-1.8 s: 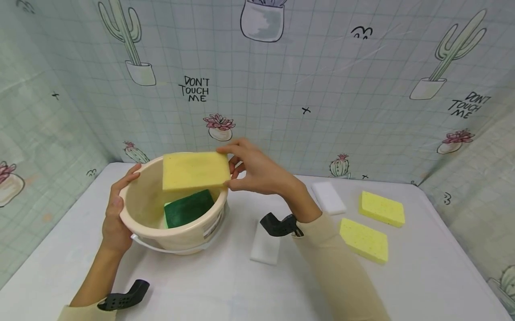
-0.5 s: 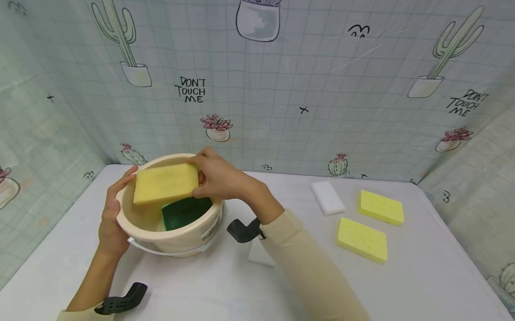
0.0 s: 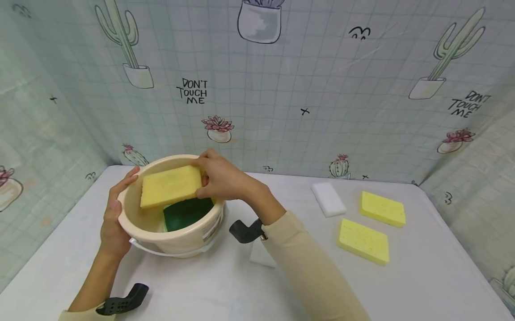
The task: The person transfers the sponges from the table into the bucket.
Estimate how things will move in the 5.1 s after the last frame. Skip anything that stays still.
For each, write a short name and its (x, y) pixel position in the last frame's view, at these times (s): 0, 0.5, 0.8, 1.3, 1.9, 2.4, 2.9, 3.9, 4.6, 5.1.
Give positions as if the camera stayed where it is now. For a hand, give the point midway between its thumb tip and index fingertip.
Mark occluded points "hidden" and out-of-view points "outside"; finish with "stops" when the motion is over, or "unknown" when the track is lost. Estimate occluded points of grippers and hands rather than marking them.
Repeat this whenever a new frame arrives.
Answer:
dark yellow sponge: (171, 186) (171, 187) (170, 187) (187, 201) stops
right hand: (191, 178) (192, 178) (192, 180) (192, 176) (208, 167) (246, 178) (292, 190) (367, 228) (385, 246) (382, 248)

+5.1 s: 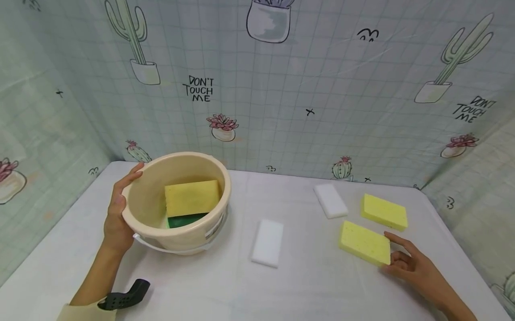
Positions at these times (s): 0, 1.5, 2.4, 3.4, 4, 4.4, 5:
light yellow porous sponge: (365, 243) (364, 246) (354, 239) (325, 208) (301, 197) (291, 191) (264, 183)
right hand: (385, 250) (383, 252) (377, 246) (347, 212) (327, 199) (317, 192) (291, 184)

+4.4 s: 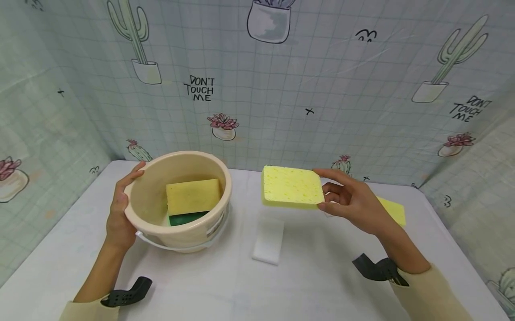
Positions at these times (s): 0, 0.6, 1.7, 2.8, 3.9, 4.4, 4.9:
light yellow porous sponge: (292, 187) (265, 181) (199, 177) (190, 182) (183, 194) stops
right hand: (317, 190) (292, 182) (226, 174) (205, 173) (195, 183) (217, 167) (261, 172)

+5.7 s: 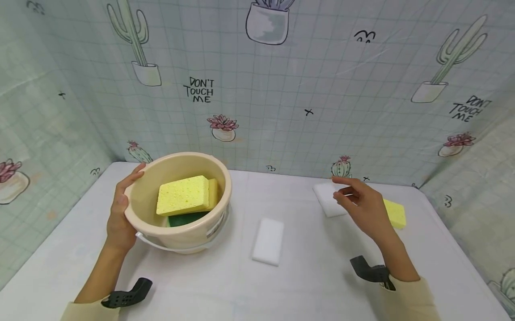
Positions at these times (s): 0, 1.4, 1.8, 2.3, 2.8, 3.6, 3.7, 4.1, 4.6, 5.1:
light yellow porous sponge: (394, 212) (394, 212) (394, 212) (384, 210) (383, 210) (383, 210) (383, 210) (380, 211) (380, 206) (384, 200)
right hand: (334, 189) (407, 199) (407, 206) (400, 213) (397, 214) (396, 217) (396, 218) (395, 218) (397, 213) (401, 206)

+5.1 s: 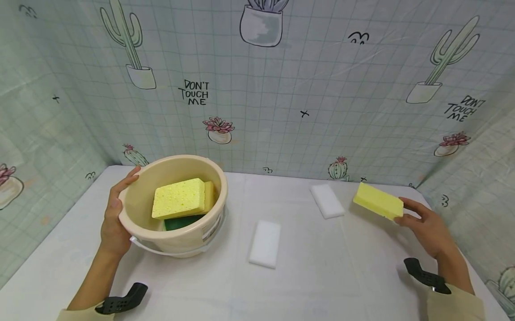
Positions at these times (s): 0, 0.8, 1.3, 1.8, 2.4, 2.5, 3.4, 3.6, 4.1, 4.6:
light yellow porous sponge: (378, 202) (376, 192) (371, 188) (359, 185) (336, 174) (333, 174) (298, 163) (291, 162) (268, 162) (236, 170)
right hand: (398, 207) (395, 199) (391, 196) (378, 191) (356, 180) (352, 179) (319, 167) (312, 166) (290, 165) (259, 169)

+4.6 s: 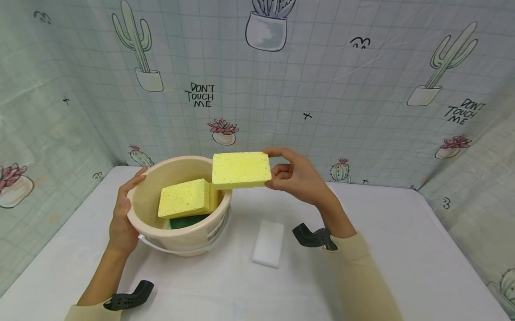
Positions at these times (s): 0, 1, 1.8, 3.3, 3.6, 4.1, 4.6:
light yellow porous sponge: (241, 169) (183, 185) (178, 187) (182, 191) stops
right hand: (264, 169) (206, 179) (197, 181) (194, 180) (199, 176) (224, 177) (264, 179)

